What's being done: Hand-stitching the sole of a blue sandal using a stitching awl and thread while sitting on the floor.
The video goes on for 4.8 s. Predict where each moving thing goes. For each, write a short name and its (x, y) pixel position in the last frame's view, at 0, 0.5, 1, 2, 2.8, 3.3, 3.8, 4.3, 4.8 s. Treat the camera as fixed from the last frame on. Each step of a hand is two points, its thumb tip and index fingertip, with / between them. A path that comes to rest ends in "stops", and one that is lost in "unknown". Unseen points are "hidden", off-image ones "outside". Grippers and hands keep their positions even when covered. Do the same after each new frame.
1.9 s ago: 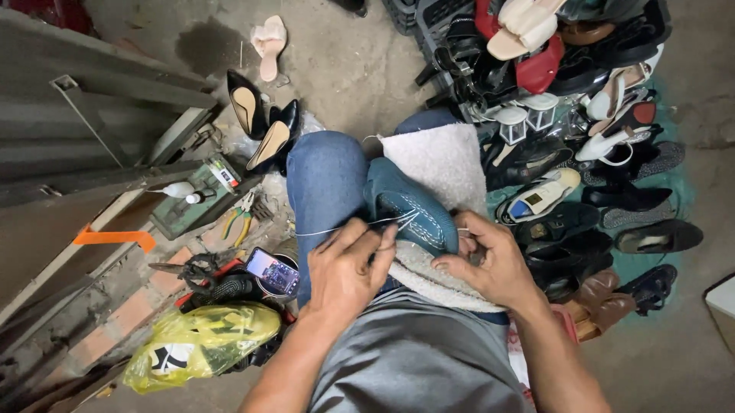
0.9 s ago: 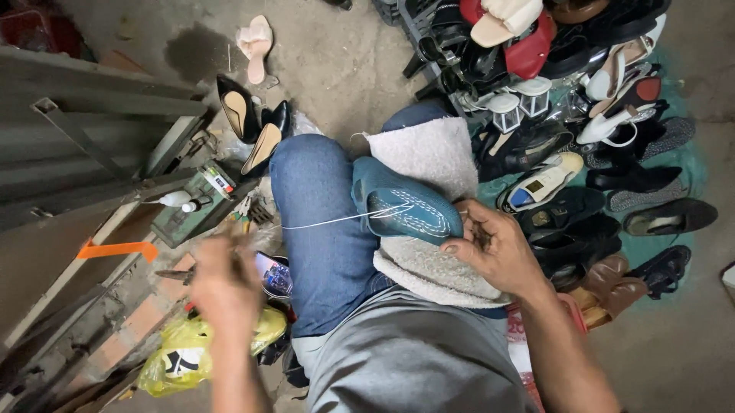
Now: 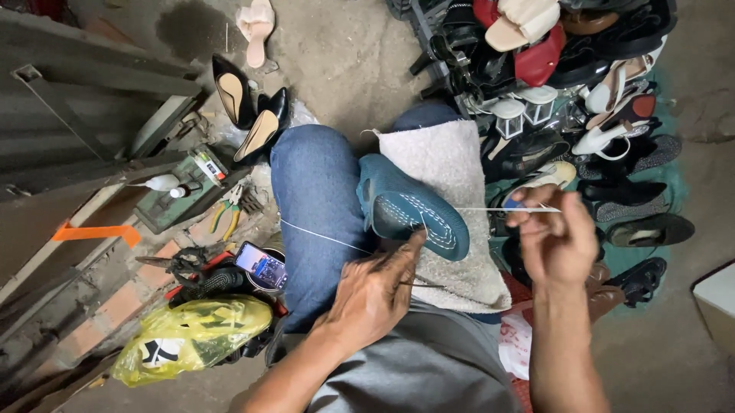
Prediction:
blue sandal: (412, 208) (412, 208) (421, 200) (419, 202) (378, 191) (307, 201) (336, 207) (379, 208) (371, 215)
stitching awl: (418, 285) (421, 286) (411, 234) (429, 217) (338, 212) (308, 211) (338, 219) (402, 237) (297, 254)
white thread: (477, 209) (340, 244) (321, 237) (321, 237) hidden hidden hidden (405, 229) (331, 233)
left hand: (400, 276)/(424, 229) (402, 278)/(423, 229) (389, 255)/(400, 232) (402, 249)/(429, 226) (370, 237)/(390, 219) (294, 224)/(296, 213) (335, 228)/(335, 225) (379, 233)/(370, 234) (323, 254)/(288, 275)
right hand: (577, 194)/(559, 235) (451, 270)/(455, 243) (478, 227)/(466, 223) (475, 222)/(465, 243) (401, 242)/(413, 231) (478, 169)/(493, 161) (425, 259)/(417, 257) (420, 238)/(409, 214) (419, 233)/(408, 208)

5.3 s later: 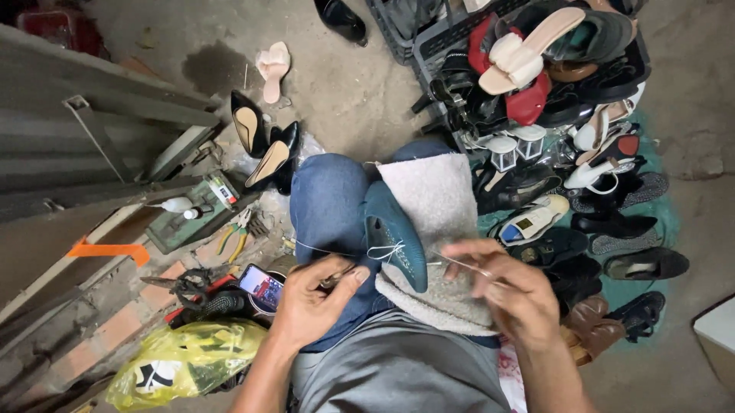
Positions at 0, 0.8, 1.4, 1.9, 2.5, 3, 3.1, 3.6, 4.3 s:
blue sandal: (393, 233) (404, 225) (411, 225) (417, 234) (414, 256) (414, 272) (421, 285) (410, 275) (383, 222)
stitching awl: (333, 280) (379, 271) (398, 257) (396, 280) (371, 347) (344, 363) (326, 366) (244, 371) hidden
white thread: (388, 250) (409, 246) (416, 245) (334, 270) (330, 306) (372, 300) (403, 314) (355, 298) (363, 242)
left hand: (362, 278)/(359, 275) (402, 269)/(406, 262) (409, 253)/(393, 272) (420, 283)/(423, 276) (406, 351)/(399, 356) (383, 369)/(378, 367) (365, 372)/(359, 374) (284, 370)/(286, 362) (323, 261)/(322, 246)
right hand: (485, 289)/(469, 293) (435, 274)/(434, 240) (443, 270)/(438, 250) (468, 256)/(456, 255) (465, 273)/(460, 277) (471, 294)/(463, 295) (473, 308)/(467, 308) (461, 285)/(460, 293) (426, 241)/(422, 232)

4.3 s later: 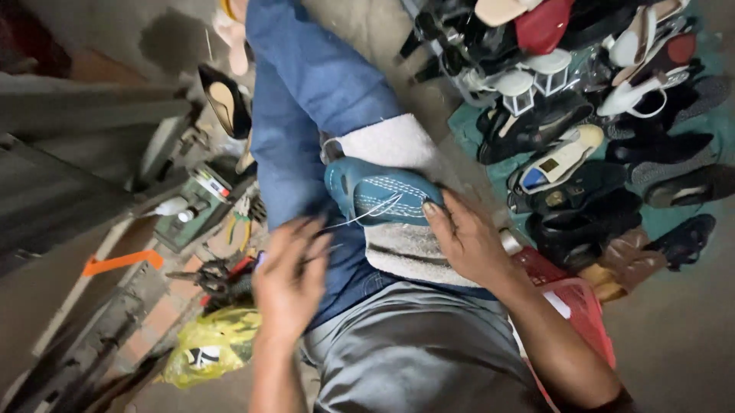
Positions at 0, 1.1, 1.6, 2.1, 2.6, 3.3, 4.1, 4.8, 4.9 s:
blue sandal: (384, 193) (384, 199) (386, 191) (395, 185) (396, 185) (396, 187) (367, 198) stops
stitching awl: hidden (387, 258) (390, 248) (396, 202) (410, 196) (412, 200) (383, 226) (386, 204) (384, 207)
white thread: (365, 213) (451, 199) (309, 238) (313, 234) (313, 234) (313, 234) (358, 230) (395, 227) (383, 226)
left hand: (320, 245)/(318, 230) (395, 242)/(399, 222) (396, 228)/(407, 219) (379, 233)/(390, 207) (386, 241)/(400, 204) (386, 245)/(401, 208) (362, 245)/(383, 216) (369, 222)/(365, 231) (372, 221)/(362, 234)
right hand: (432, 211)/(429, 199) (533, 177)/(520, 193) (438, 252)/(442, 230) (455, 206)/(447, 208) (455, 200)/(442, 195) (447, 207)/(442, 207) (399, 232)/(405, 218) (412, 207)/(402, 195) (409, 222)/(400, 219)

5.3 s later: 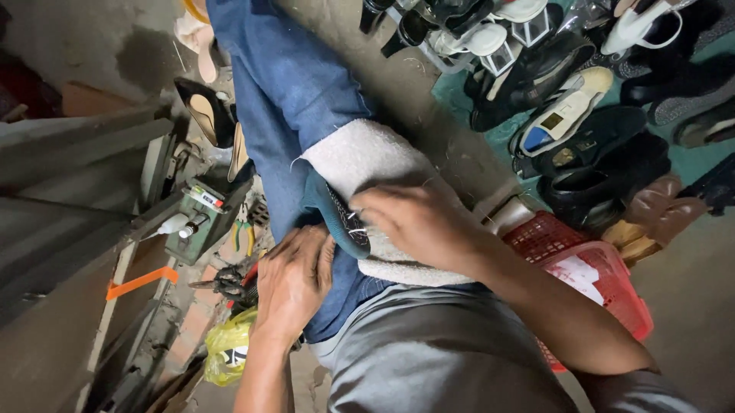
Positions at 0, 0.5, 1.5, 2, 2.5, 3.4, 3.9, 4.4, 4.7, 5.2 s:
blue sandal: (333, 211) (332, 217) (342, 196) (353, 185) (360, 188) (352, 194) (363, 188) (369, 178) (368, 178) (354, 189)
stitching awl: (354, 231) (291, 273) (349, 252) (351, 233) (188, 312) (383, 253) (389, 252) (370, 202) (375, 192) (367, 201)
white thread: (356, 225) (346, 226) (345, 221) (357, 211) (306, 234) (421, 183) (281, 255) (275, 250) stops
left hand: (336, 231)/(326, 256) (300, 277)/(291, 285) (354, 234)/(349, 264) (367, 227)/(368, 229) (201, 305)/(195, 308) (377, 246)/(382, 222) (375, 236)/(383, 224) (362, 239)/(366, 208) (364, 233)/(376, 208) (348, 250)/(366, 222)
right hand: (369, 214)/(354, 214) (379, 225)/(354, 200) (377, 231)/(386, 214) (397, 217)/(410, 208) (406, 212)/(413, 206) (505, 139)/(495, 160) (413, 215)/(423, 212) (424, 188)/(425, 196) (423, 188)/(427, 199) (393, 214)/(402, 212)

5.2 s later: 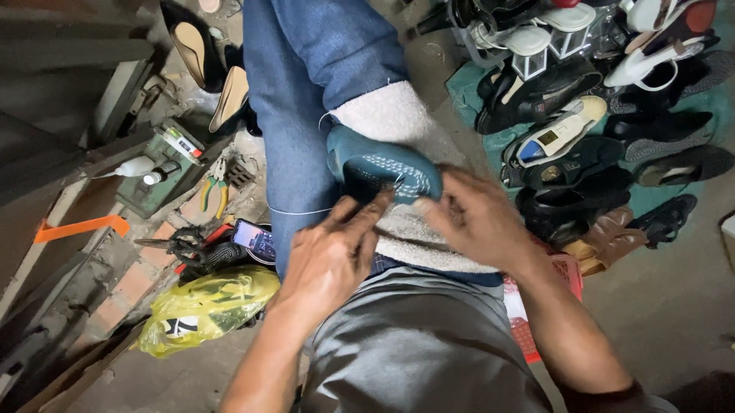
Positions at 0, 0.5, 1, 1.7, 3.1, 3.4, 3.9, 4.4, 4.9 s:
blue sandal: (384, 168) (368, 172) (362, 182) (364, 180) (375, 180) (371, 181) (385, 171) (396, 163) (393, 162)
stitching awl: (396, 184) (412, 186) (380, 201) (394, 198) (325, 236) (353, 235) (388, 211) (373, 220) (386, 198)
white thread: (299, 212) (299, 212) (492, 173) (412, 197) (382, 208) (370, 212) (390, 198) (404, 189) (411, 188)
left hand: (366, 230)/(390, 205) (373, 224)/(390, 215) (348, 216)/(364, 207) (372, 206)/(354, 221) (361, 230)/(346, 248) (376, 227)/(376, 221) (388, 205)/(377, 219) (395, 219)/(400, 209) (402, 197)/(406, 194)
right hand: (421, 202)/(429, 201) (391, 207)/(411, 209) (500, 144)/(512, 132) (425, 201)/(410, 193) (490, 216)/(469, 221) (412, 227)/(413, 181) (427, 202)/(447, 212) (441, 191)/(460, 202) (435, 195)/(452, 206)

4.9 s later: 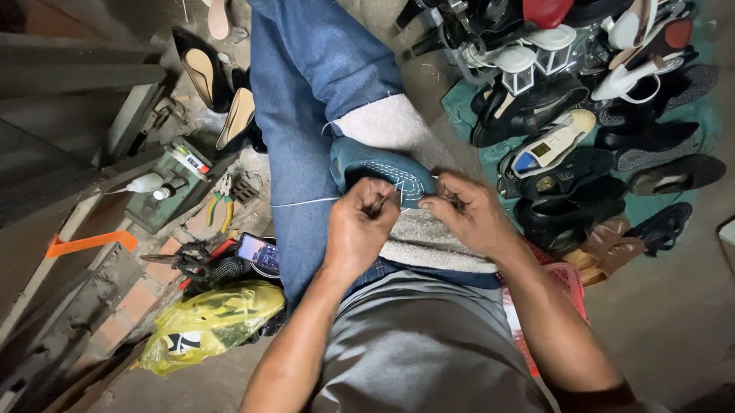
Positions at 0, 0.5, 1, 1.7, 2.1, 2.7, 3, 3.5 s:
stitching awl: (377, 205) (185, 283) (373, 228) (401, 244) (408, 249) (386, 194) (407, 183) (405, 185)
white thread: (399, 193) (305, 220) (383, 198) (462, 154) (314, 214) (304, 208) stops
left hand: (393, 204)/(396, 201) (208, 288)/(202, 280) (362, 227)/(357, 207) (388, 226)/(404, 201) (393, 227)/(407, 196) (369, 219)/(382, 195) (388, 222)/(404, 196) (379, 222)/(402, 196)
right hand: (424, 201)/(441, 211) (423, 205)/(428, 204) (418, 205)/(434, 208) (545, 125)/(526, 142) (422, 216)/(420, 197) (445, 190)/(443, 194) (445, 190)/(441, 195) (438, 194)/(438, 197)

